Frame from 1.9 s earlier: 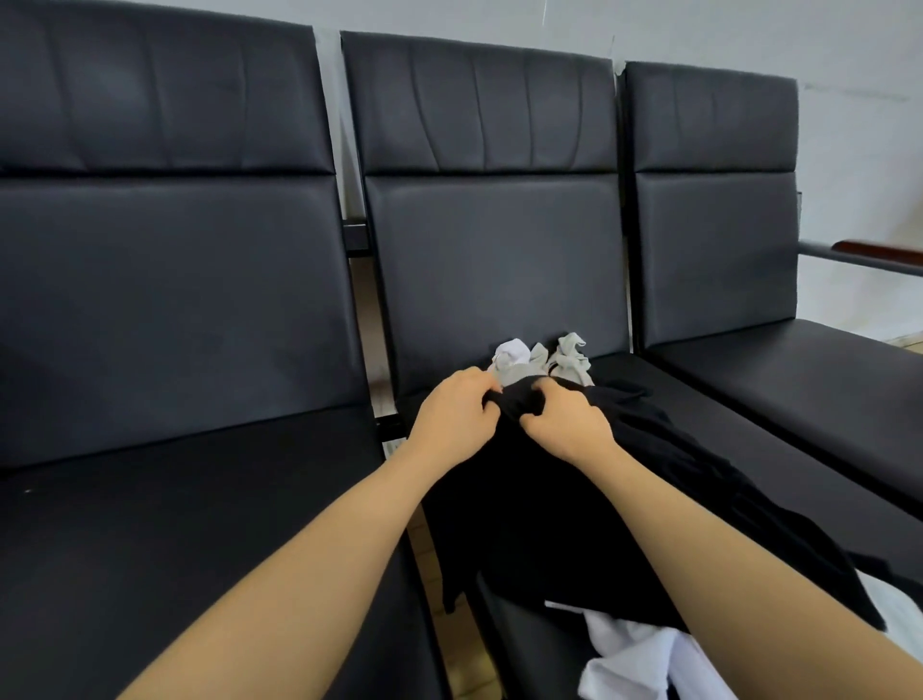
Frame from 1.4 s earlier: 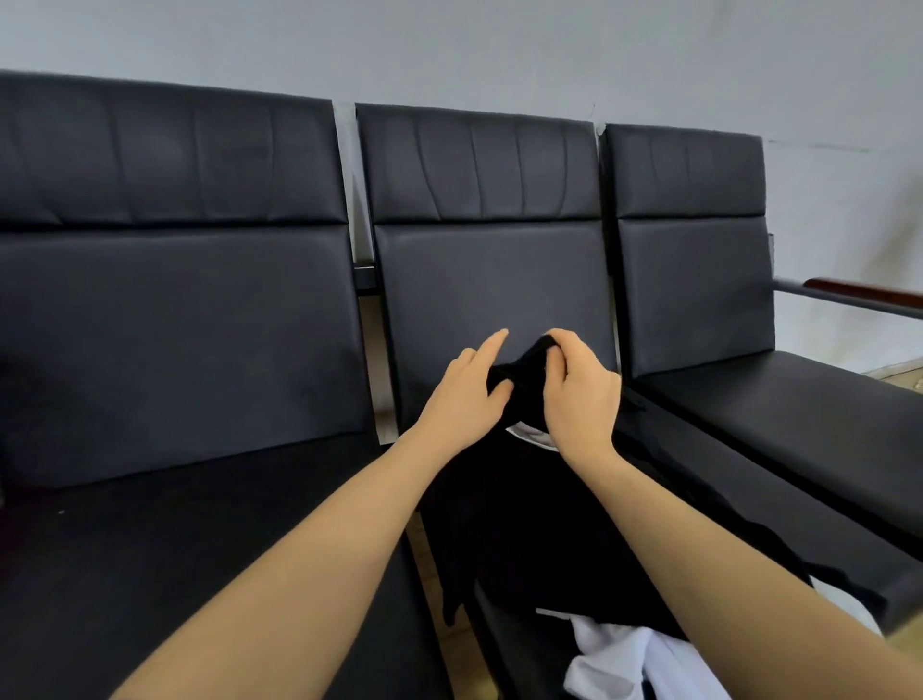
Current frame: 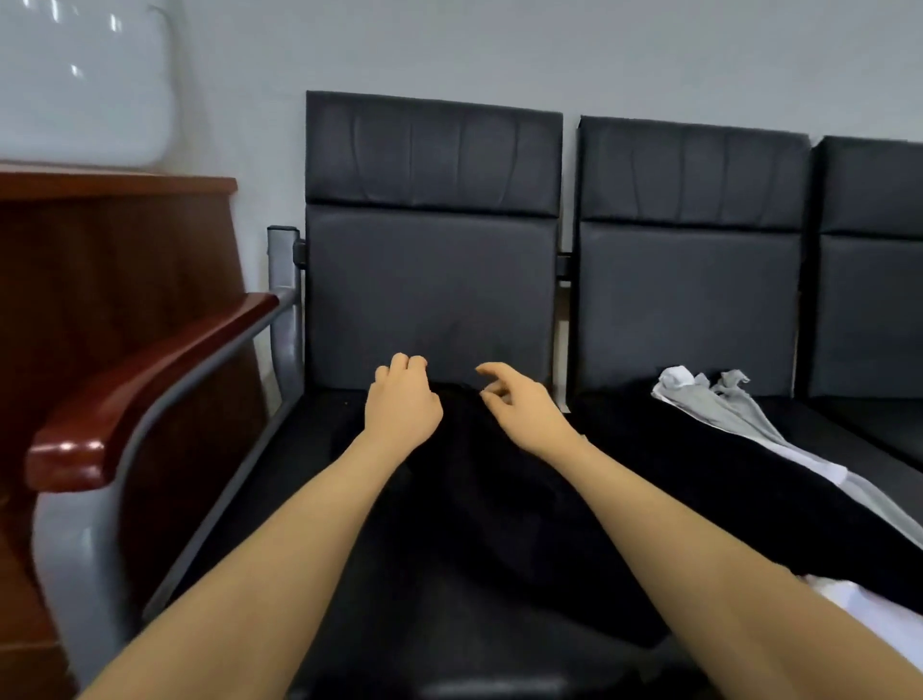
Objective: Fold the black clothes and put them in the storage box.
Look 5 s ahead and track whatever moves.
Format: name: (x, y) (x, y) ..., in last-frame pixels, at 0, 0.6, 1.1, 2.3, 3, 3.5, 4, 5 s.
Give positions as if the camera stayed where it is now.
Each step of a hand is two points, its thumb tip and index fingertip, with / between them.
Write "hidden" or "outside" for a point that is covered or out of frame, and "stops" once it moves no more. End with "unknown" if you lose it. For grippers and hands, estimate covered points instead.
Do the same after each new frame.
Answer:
black T-shirt: (490, 498) (471, 493) (469, 485) (478, 484) (478, 499) (466, 478) (466, 469) (458, 490)
left hand: (422, 389)/(421, 364) (448, 479)/(440, 453) (437, 465)/(437, 447) (450, 417)/(466, 402) (462, 493)/(456, 460) (424, 424)/(414, 424) (402, 391)/(411, 383) (422, 393)/(418, 397)
right hand: (486, 395)/(475, 373) (480, 474)/(475, 448) (502, 427)/(500, 419) (499, 414)/(488, 407) (497, 490)/(503, 467) (502, 461)/(507, 455) (506, 425)/(496, 425) (504, 448)/(506, 427)

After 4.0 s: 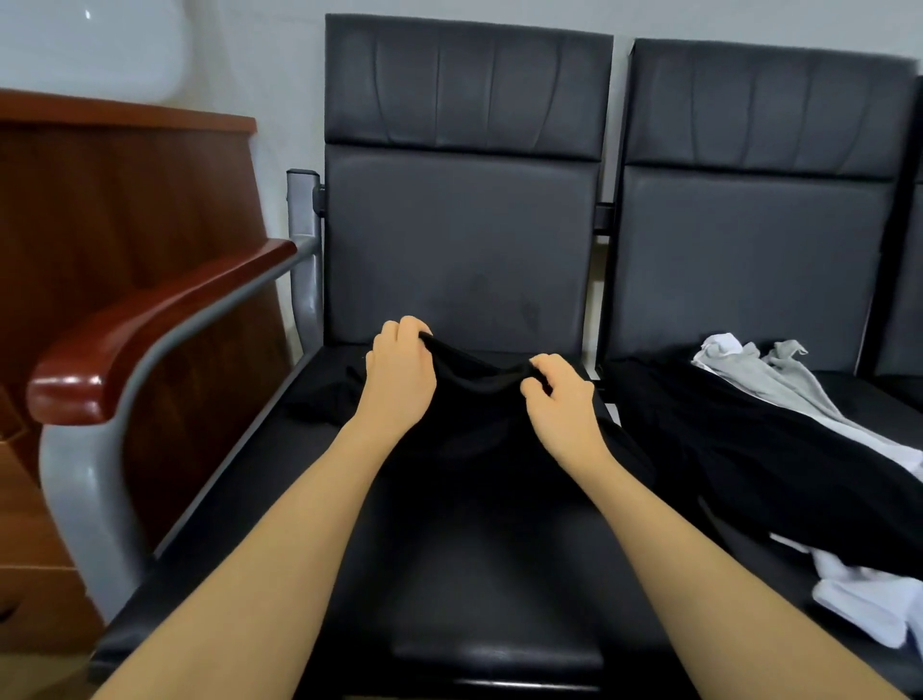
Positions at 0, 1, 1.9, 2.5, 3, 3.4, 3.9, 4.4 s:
black T-shirt: (479, 426) (471, 448) (477, 380) (459, 352) (460, 335) (452, 383) (465, 360) (478, 356)
left hand: (413, 340)/(424, 332) (435, 344)/(431, 348) (376, 209)/(420, 191) (393, 173)/(394, 173) (416, 194)/(402, 184) (417, 202)/(443, 195) (397, 222)/(381, 200) (301, 246)/(362, 216)
right hand: (525, 381)/(514, 382) (524, 409)/(527, 387) (552, 224)/(534, 223) (525, 239)/(541, 257) (608, 209)/(581, 202) (440, 249)/(453, 225) (544, 215)/(534, 223) (569, 228)/(558, 236)

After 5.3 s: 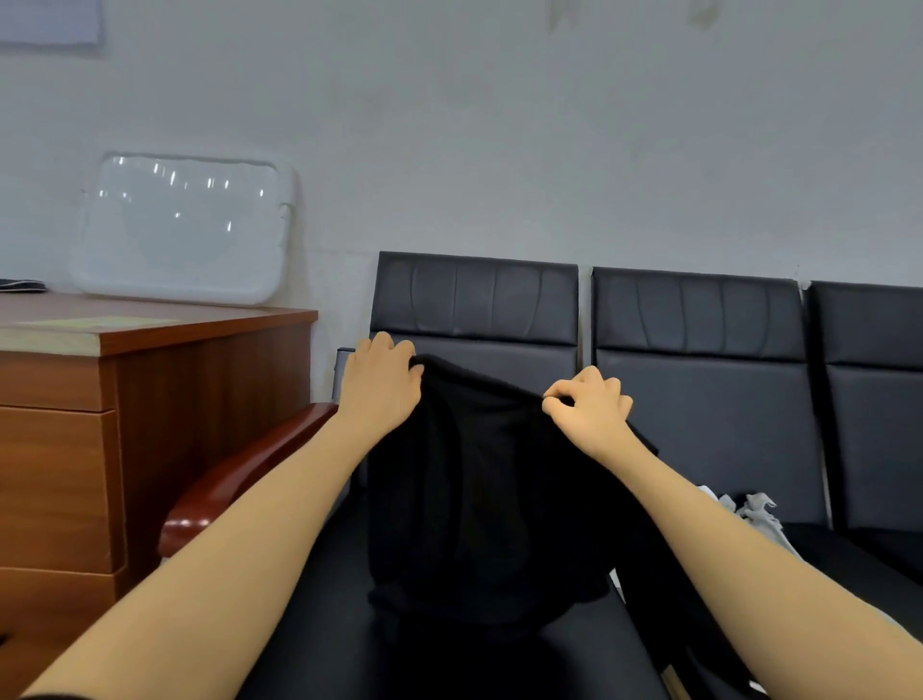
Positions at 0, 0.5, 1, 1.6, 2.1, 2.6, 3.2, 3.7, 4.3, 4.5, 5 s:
black T-shirt: (490, 491) (489, 499) (499, 483) (506, 527) (467, 607) (460, 615) (458, 577) (461, 614) (452, 602) (456, 587) (437, 579)
left hand: (419, 357)/(408, 352) (352, 366)/(356, 348) (353, 290)/(354, 287) (361, 319)/(350, 339) (360, 460)/(356, 459) (374, 491)/(383, 500) (380, 457)/(401, 444) (351, 516)/(373, 510) (410, 603)/(394, 584) (423, 598)/(416, 570) (361, 561)/(360, 548)
right hand: (547, 392)/(540, 401) (613, 371)/(602, 371) (644, 289)/(642, 292) (636, 312)/(646, 344) (545, 448)/(554, 449) (526, 481)/(528, 477) (535, 464)/(527, 458) (543, 535)/(531, 539) (503, 596)/(515, 589) (500, 596)/(515, 571) (449, 557)/(450, 547)

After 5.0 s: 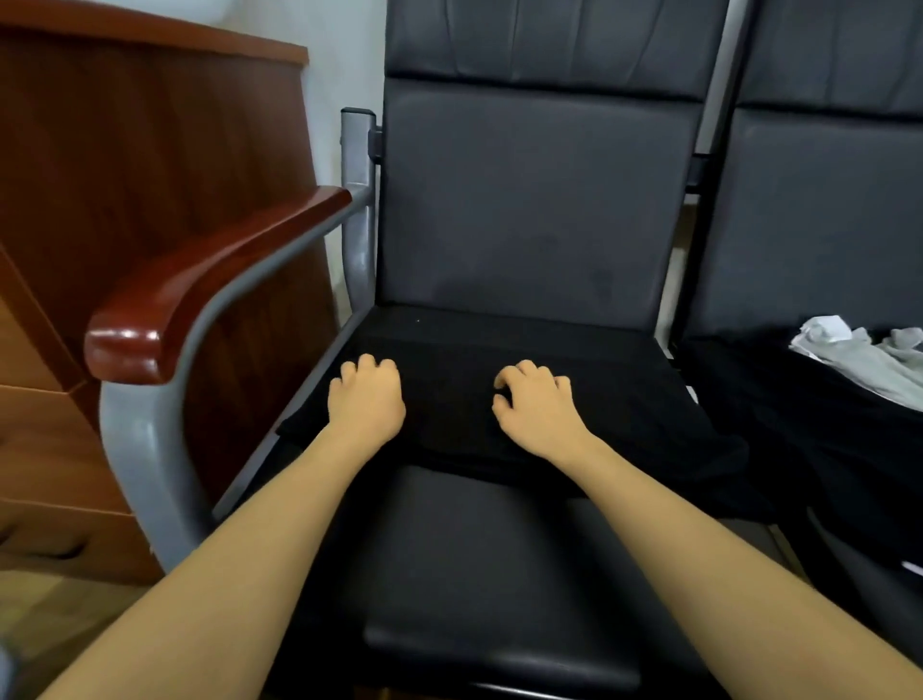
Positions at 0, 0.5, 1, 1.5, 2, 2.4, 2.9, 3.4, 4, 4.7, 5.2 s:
black T-shirt: (483, 411) (524, 409) (516, 407) (514, 408) (530, 409) (519, 422) (508, 425) (536, 422) (554, 417) stops
left hand: (387, 388)/(386, 372) (319, 401)/(354, 389) (344, 383)/(358, 342) (321, 372)/(318, 396) (330, 389)/(315, 366) (315, 372)/(325, 347) (456, 354)/(462, 335) (495, 407)/(498, 403) (508, 416)/(513, 418) (529, 371)/(544, 354) (657, 377)/(657, 359)
right hand: (498, 389)/(500, 377) (359, 434)/(342, 393) (341, 367)/(357, 370) (400, 369)/(397, 366) (415, 399)/(428, 369) (378, 401)/(393, 372) (542, 403)/(549, 395) (560, 409)/(564, 389) (637, 453)/(625, 444) (610, 431)/(612, 394) (689, 368)/(669, 356)

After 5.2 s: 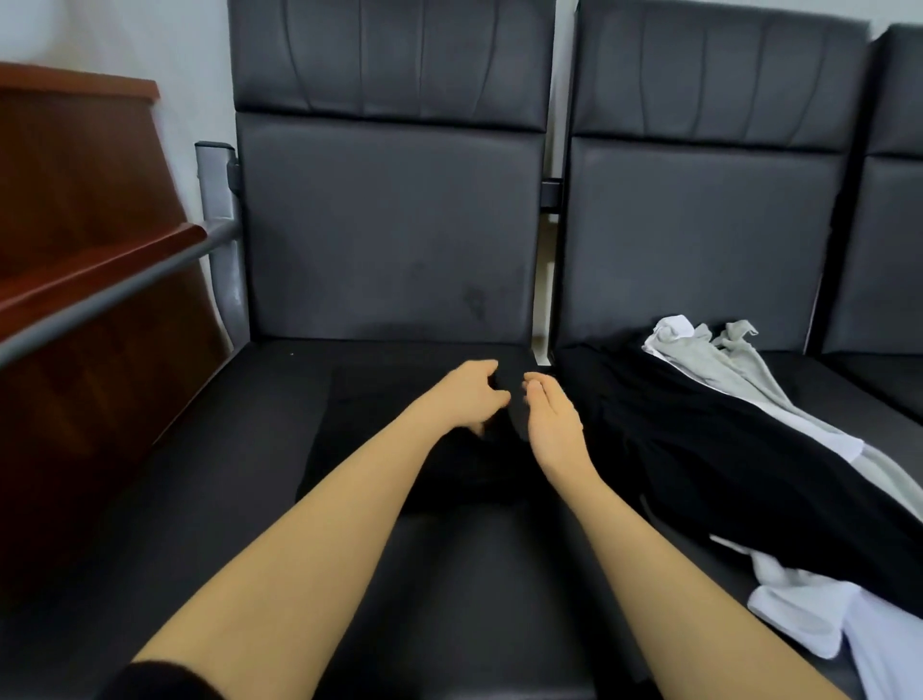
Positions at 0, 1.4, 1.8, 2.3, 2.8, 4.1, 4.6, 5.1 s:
black T-shirt: (418, 440) (400, 443) (394, 467) (237, 493) outside outside outside outside
left hand: (504, 392)/(508, 374) (341, 416)/(305, 419) (315, 451)/(326, 395) (142, 529)/(143, 455) outside outside outside outside
right hand: (532, 381)/(520, 370) (461, 408)/(489, 408) (448, 411)/(466, 398) (328, 383)/(360, 364) outside outside outside outside

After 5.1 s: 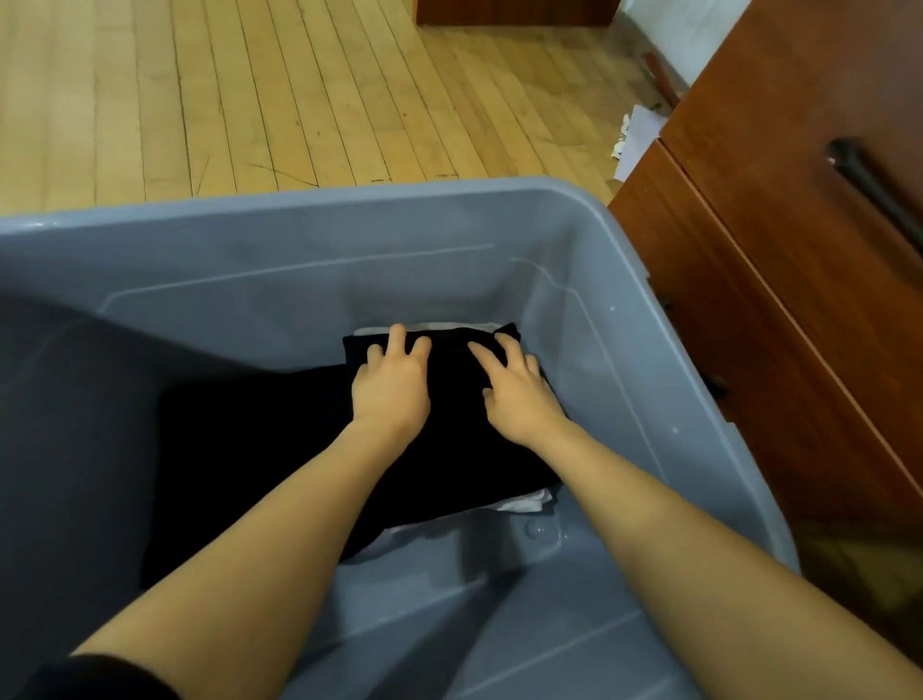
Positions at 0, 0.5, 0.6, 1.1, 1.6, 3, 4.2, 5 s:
black T-shirt: (454, 426) (499, 500) (499, 500) (499, 500) hidden hidden hidden hidden
left hand: (411, 373)/(419, 331) (572, 360)/(562, 352) (784, 371)/(749, 367) unknown
right hand: (491, 387)/(473, 337) (709, 365)/(680, 341) outside unknown

